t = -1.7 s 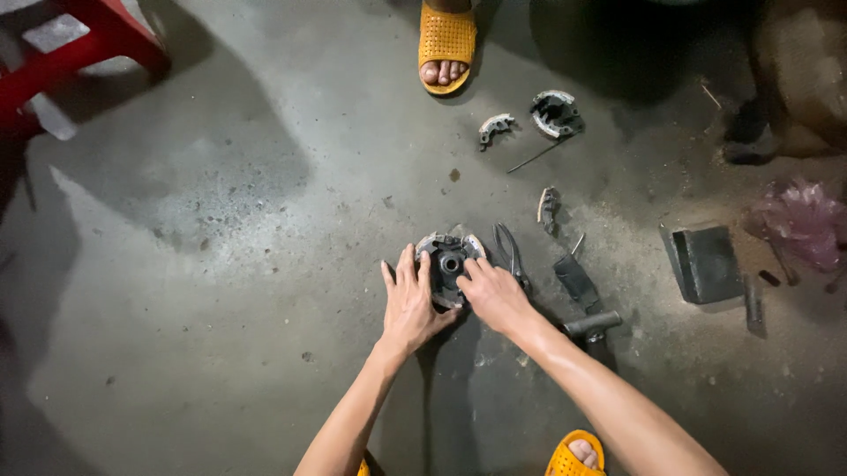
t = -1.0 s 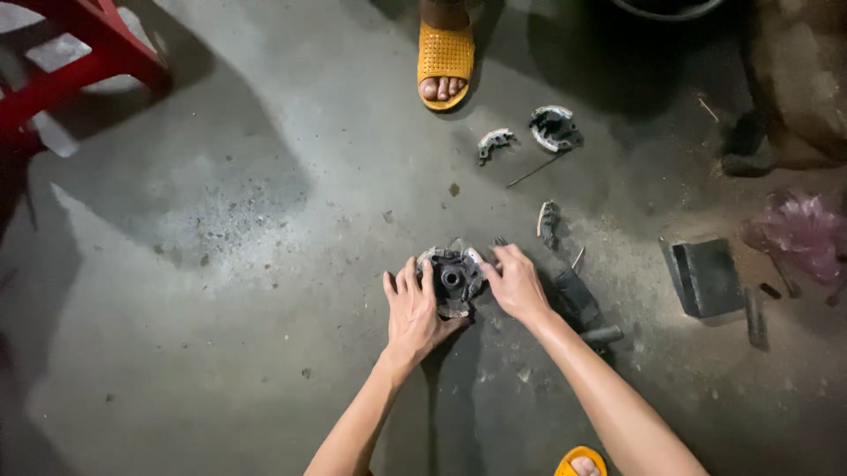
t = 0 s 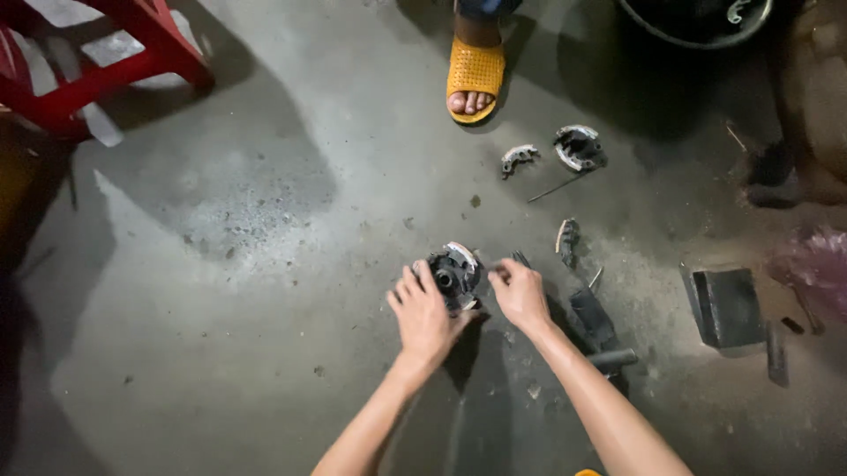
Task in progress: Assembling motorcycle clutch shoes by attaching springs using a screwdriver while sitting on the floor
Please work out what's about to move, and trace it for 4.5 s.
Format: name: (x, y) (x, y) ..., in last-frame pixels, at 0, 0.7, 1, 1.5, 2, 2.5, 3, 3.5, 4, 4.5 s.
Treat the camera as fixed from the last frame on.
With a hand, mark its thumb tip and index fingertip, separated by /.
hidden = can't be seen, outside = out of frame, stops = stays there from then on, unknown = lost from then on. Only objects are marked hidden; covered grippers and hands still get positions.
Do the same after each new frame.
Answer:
left hand: (468, 320)/(420, 263) (460, 327)/(429, 261) (451, 252)/(452, 241) (460, 252)/(457, 252) (466, 322)/(422, 258) (464, 318)/(428, 258) (440, 325)/(454, 250) (420, 315)/(439, 257) (428, 316)/(441, 261) (443, 321)/(441, 248)
right hand: (491, 276)/(495, 267) (461, 267)/(466, 246) (464, 270)/(478, 256) (473, 268)/(476, 259) (472, 269)/(472, 252) (472, 258)/(473, 261) (497, 284)/(494, 269) (490, 285)/(492, 281) (485, 281)/(487, 280) (485, 270)/(482, 278)

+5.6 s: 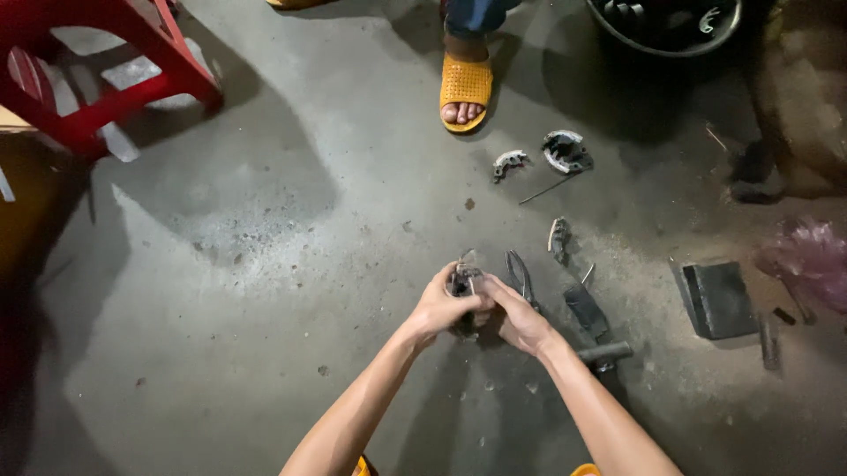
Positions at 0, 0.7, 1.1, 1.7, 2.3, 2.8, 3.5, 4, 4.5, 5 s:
round clutch assembly: (464, 294) (472, 287) (474, 293) (443, 278) (450, 279) (449, 279) (466, 288) (456, 292) (456, 292) (461, 297)
thin metal screwdriver: (545, 190) (545, 190) (545, 190) (545, 190) (504, 227) (466, 261) (476, 297) (475, 288) (466, 291) (476, 307)
left hand: (494, 304)/(466, 264) (486, 319)/(442, 261) (494, 326)/(468, 271) (440, 307)/(442, 248) (440, 319)/(434, 249) (453, 309)/(424, 263) (459, 325)/(456, 257) (469, 327)/(431, 279) (468, 319)/(431, 278) (464, 316)/(452, 273)
right hand: (486, 284)/(475, 275) (483, 290)/(469, 265) (484, 290)/(474, 271) (560, 226)/(559, 222) (549, 209)/(549, 196) (478, 275)/(477, 272) (495, 308)/(495, 309) (475, 305)/(480, 294) (463, 299)/(468, 300) (489, 334)/(482, 332)

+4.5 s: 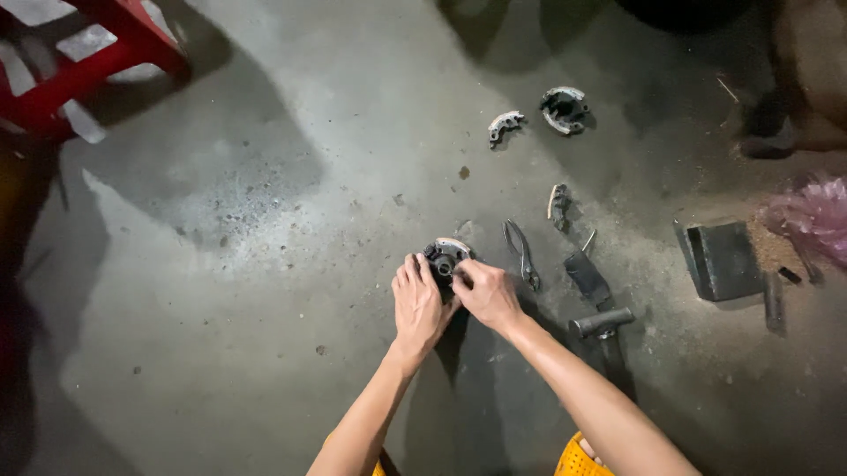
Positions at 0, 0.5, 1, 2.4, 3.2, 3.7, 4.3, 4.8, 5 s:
round clutch assembly: (446, 268) (452, 273) (454, 275) (456, 277) (460, 275) (464, 281) stops
thin metal screwdriver: (457, 275) (467, 291) (462, 296) hidden (474, 260) (478, 272) stops
left hand: (460, 296)/(419, 256) (456, 294)/(440, 250) (453, 307)/(434, 249) (462, 308)/(431, 257) (468, 278)/(457, 274) (470, 281)/(455, 252) stops
right hand: (454, 277)/(459, 278) (482, 310)/(476, 308) (465, 313)/(459, 315) (472, 242)/(476, 253) (492, 264)/(492, 263) (495, 279)/(495, 276) stops

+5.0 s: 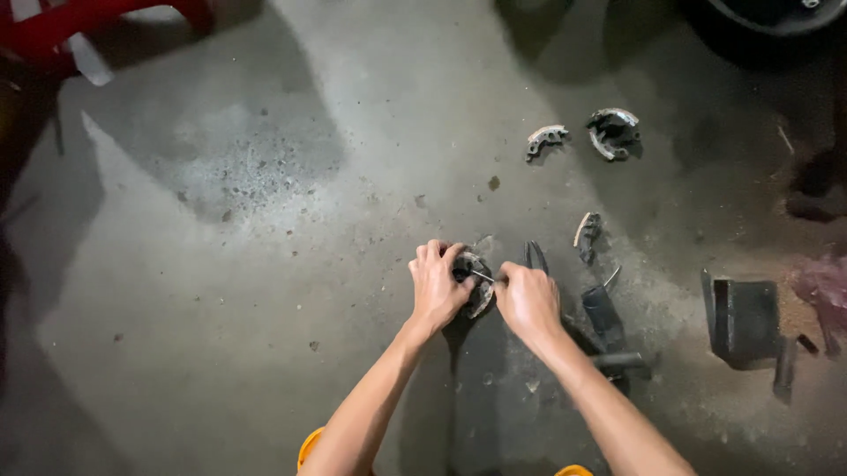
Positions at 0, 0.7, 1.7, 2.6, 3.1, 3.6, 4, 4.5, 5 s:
left hand: (472, 283)/(464, 254) (470, 279)/(465, 254) (477, 281)/(468, 261) (475, 270)/(470, 265) (472, 278)/(480, 261) (483, 276)/(479, 243) (480, 278)/(479, 245) (477, 277)/(480, 250) (480, 269)/(479, 257)
right hand: (502, 286)/(500, 285) (492, 288)/(488, 286) (496, 291)/(493, 290) (491, 279)/(492, 282) (504, 292)/(502, 290) (504, 285)/(498, 281) (498, 285)/(494, 281) (500, 276)/(495, 273) (482, 269)/(485, 275)

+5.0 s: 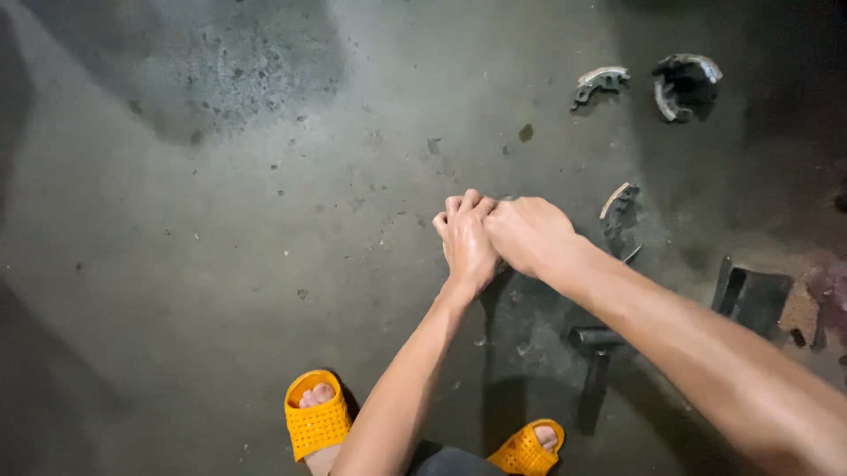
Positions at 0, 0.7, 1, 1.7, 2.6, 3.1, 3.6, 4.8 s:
thin metal screwdriver: hidden (538, 214) (548, 253) (514, 214) (513, 253) (514, 252) (515, 252) hidden
left hand: (500, 226)/(502, 212) (495, 243)/(505, 217) (500, 247)/(504, 207) stops
right hand: (506, 228)/(507, 235) (566, 240)/(558, 227) (573, 267)/(569, 265) (532, 237)/(532, 247) (523, 273)/(519, 265) (524, 270)/(520, 261) (524, 269)/(518, 262) (539, 223)/(540, 233)

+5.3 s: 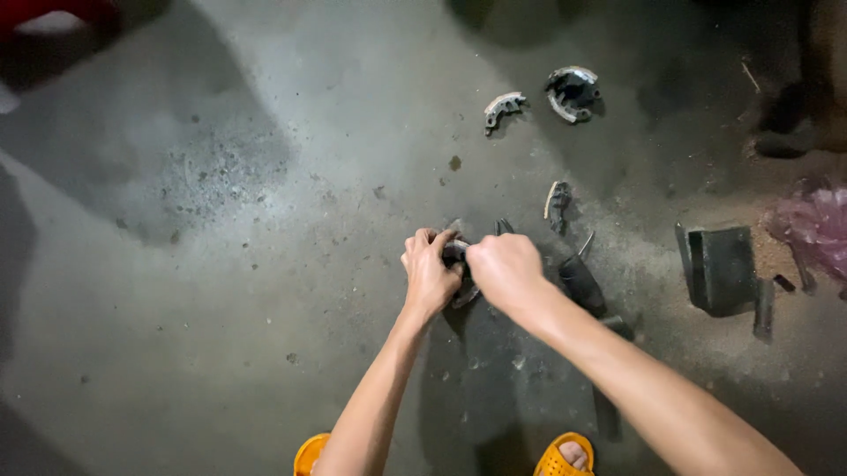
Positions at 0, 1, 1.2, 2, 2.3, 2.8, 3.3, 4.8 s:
round clutch assembly: (458, 271) (443, 332) (443, 337) (441, 341) (444, 341) (444, 337) (438, 350) (457, 335)
thin metal screwdriver: (461, 246) hidden hidden hidden (461, 330) (466, 329) hidden hidden
left hand: (459, 268)/(455, 238) (441, 374)/(432, 299) (436, 371)/(431, 305) (442, 351)/(432, 310) (444, 350)/(431, 312) (449, 341)/(433, 310) (409, 339)/(415, 323) (462, 343)/(443, 310)
right hand: (481, 260)/(486, 265) (479, 313)/(489, 325) (473, 314)/(486, 328) (460, 326)/(472, 337) (476, 333)/(487, 338) (480, 343)/(480, 338) (479, 332)/(491, 339) (478, 328)/(487, 335)

